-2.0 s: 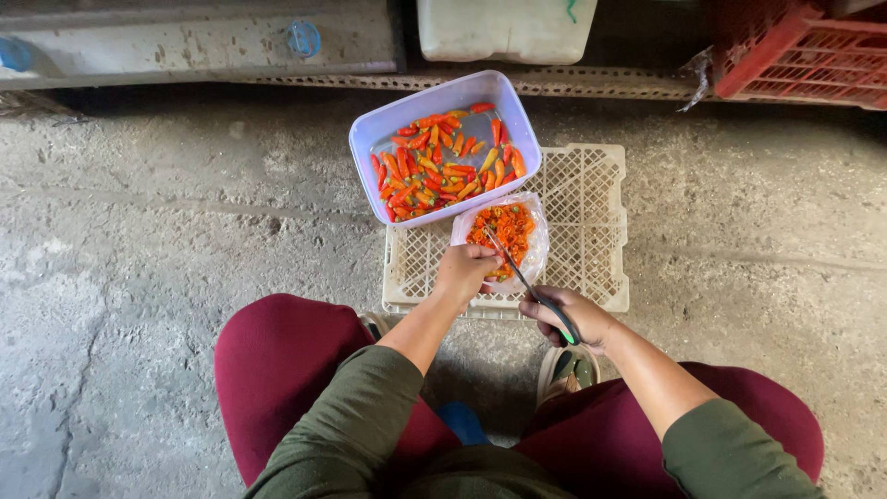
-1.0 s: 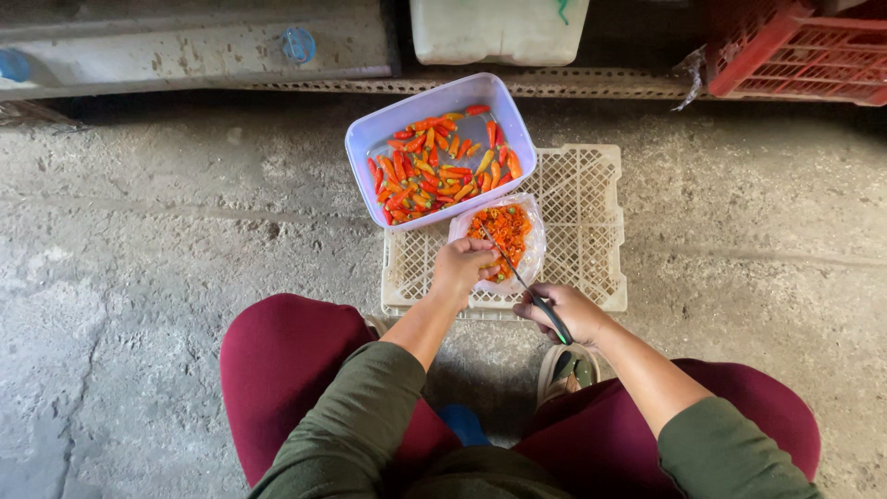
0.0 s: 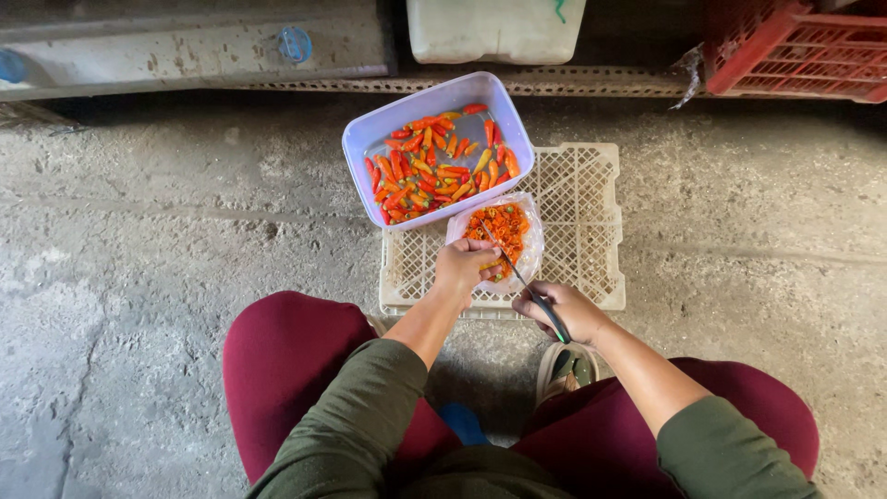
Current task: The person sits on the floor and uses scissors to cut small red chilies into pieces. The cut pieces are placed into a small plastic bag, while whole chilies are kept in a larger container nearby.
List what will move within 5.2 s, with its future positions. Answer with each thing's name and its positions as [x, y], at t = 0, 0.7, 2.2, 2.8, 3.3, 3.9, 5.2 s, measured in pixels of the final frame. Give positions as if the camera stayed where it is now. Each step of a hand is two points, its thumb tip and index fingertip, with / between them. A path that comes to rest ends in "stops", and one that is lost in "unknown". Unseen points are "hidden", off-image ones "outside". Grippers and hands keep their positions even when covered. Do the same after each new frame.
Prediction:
left hand: [496, 249]/[489, 248] [494, 249]/[489, 248] [479, 244]/[482, 237] [494, 261]/[493, 252] [496, 258]/[495, 251] stops

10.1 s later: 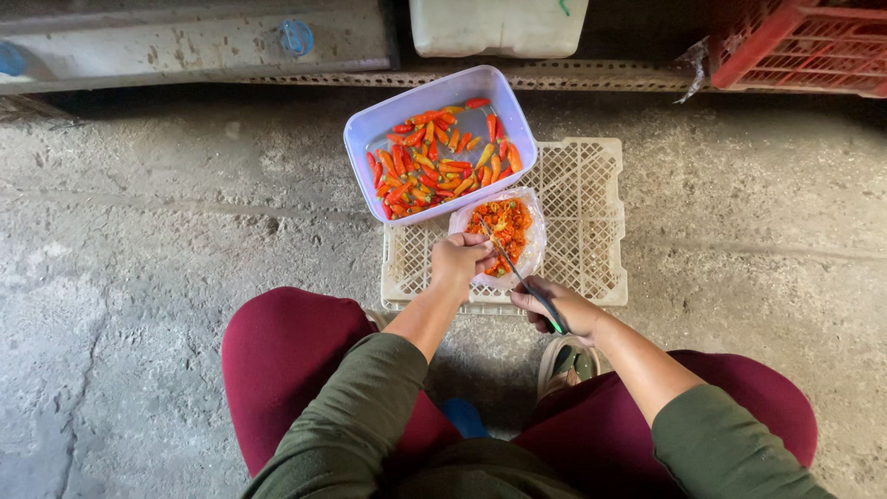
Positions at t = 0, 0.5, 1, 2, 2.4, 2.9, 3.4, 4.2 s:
scissors with black and green handles: [524, 283] [522, 283] [527, 283] [544, 290] [562, 280] [516, 275] [555, 275] [568, 286]
handful of red and yellow chilies: hidden hidden hidden hidden [427, 150] [419, 180] [494, 245] [525, 247]
left hand: [487, 245]/[485, 243] [492, 247]/[489, 244] [488, 238]/[489, 237] [479, 148]/[478, 137] [431, 136]/[429, 125] [420, 167]/[428, 163] [494, 236]/[495, 226] [524, 246]/[522, 239]
right hand: [509, 296]/[513, 301] [507, 294]/[511, 302] [511, 296]/[519, 302] [535, 310]/[560, 315] [542, 286]/[555, 301] [497, 290]/[515, 297] [543, 317]/[572, 293] [558, 306]/[554, 303]

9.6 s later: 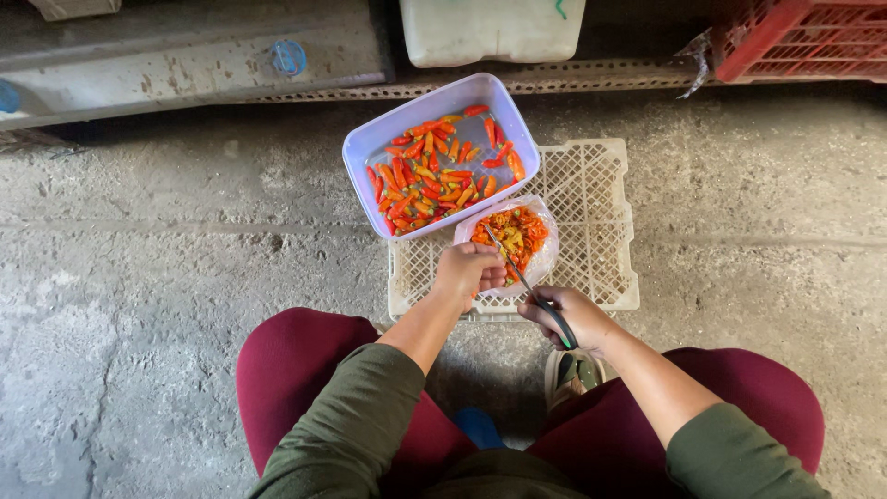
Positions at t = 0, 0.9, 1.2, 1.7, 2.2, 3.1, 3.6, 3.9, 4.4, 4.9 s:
left hand: [496, 256]/[496, 254] [496, 256]/[493, 253] [498, 259]/[497, 255] [497, 257]/[496, 254] [492, 260]/[497, 234] [499, 261]/[497, 253] stops

